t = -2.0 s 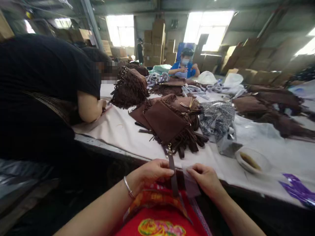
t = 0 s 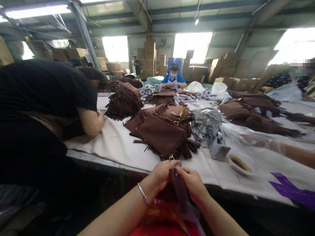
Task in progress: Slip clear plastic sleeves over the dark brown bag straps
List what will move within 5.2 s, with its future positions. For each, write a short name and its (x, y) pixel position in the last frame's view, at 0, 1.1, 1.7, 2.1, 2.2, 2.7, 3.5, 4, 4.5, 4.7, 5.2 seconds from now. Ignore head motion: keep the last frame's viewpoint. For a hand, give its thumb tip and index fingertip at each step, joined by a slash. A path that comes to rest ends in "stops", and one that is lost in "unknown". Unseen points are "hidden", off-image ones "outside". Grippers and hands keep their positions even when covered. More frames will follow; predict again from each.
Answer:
clear plastic sleeve: (180, 187) (171, 174) (170, 176) (170, 170) (170, 168) (169, 175) (166, 185) (163, 188) (175, 181) (173, 181) (170, 187)
right hand: (177, 168)/(174, 173) (170, 157)/(170, 164) (168, 156)/(168, 164) (167, 165)/(166, 166) (168, 163)/(168, 164) (170, 154)/(172, 158) (170, 162)/(171, 165) (175, 159)/(173, 165) (175, 190)/(174, 199) (174, 191)/(173, 201) (168, 203)/(169, 217)

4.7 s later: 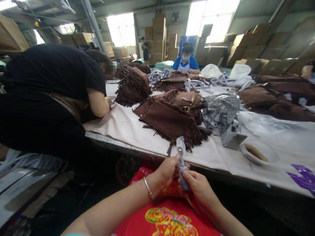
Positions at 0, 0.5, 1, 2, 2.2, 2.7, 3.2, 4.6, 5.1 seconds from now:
dark brown fringed bag with strap: (170, 121) (169, 122) (168, 123) (165, 127) (166, 123) (165, 124) (165, 125) (167, 127) (164, 128)
clear plastic sleeve: (182, 162) (178, 166) (174, 169) (167, 154) (171, 151) hidden hidden (172, 152) (170, 154)
left hand: (182, 153)/(187, 163) (180, 153)/(183, 158) (180, 156)/(180, 160) (171, 155)/(169, 162) unknown
right hand: (182, 170)/(180, 178) (176, 179)/(176, 190) (185, 158)/(182, 164) (175, 147)/(176, 150) (174, 155)/(173, 148) unknown

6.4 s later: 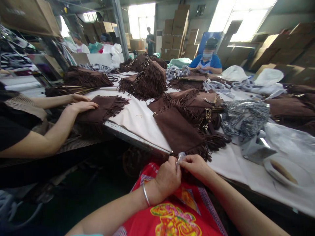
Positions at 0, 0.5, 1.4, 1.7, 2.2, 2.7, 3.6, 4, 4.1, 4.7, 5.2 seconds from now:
dark brown fringed bag with strap: (179, 131) (180, 131) (182, 133) (180, 135) (179, 137) (178, 138) (180, 136) (185, 137) (187, 137) (196, 137) (187, 109)
clear plastic sleeve: (181, 159) (180, 159) (177, 171) (176, 174) (183, 168) (181, 173) (188, 165) (196, 164) (199, 163) (214, 160) (208, 163)
left hand: (178, 166)/(178, 164) (179, 165)/(179, 165) (179, 168)/(180, 172) (178, 171)/(181, 178) (185, 176)/(181, 179) (177, 171)/(178, 176) (191, 180)/(195, 183) unknown
right hand: (180, 163)/(183, 169) (180, 164)/(184, 170) (182, 168)/(178, 168) (178, 170)/(177, 172) (184, 171)/(182, 174) (181, 170)/(181, 172) (183, 168)/(191, 173) unknown

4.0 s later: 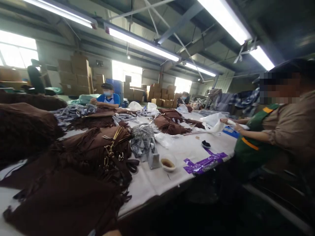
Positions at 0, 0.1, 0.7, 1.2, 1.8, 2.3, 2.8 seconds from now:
dark brown fringed bag with strap: (72, 211) (74, 209) (85, 201) (52, 177) (57, 183) (60, 192) (61, 191)
clear plastic sleeve: outside outside (108, 218) (102, 229) (107, 211) (106, 195) (108, 195)

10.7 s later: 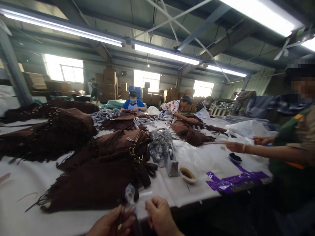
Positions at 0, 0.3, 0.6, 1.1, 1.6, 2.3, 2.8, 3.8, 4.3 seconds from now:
clear plastic sleeve: (144, 204) (127, 231) outside outside outside outside outside (116, 235) (116, 232)
right hand: (147, 197)/(150, 208) (125, 232)/(128, 230) (126, 229)/(128, 229) (129, 232)/outside outside outside (123, 230)/outside (117, 220)/(124, 229) (123, 217)/(123, 221)

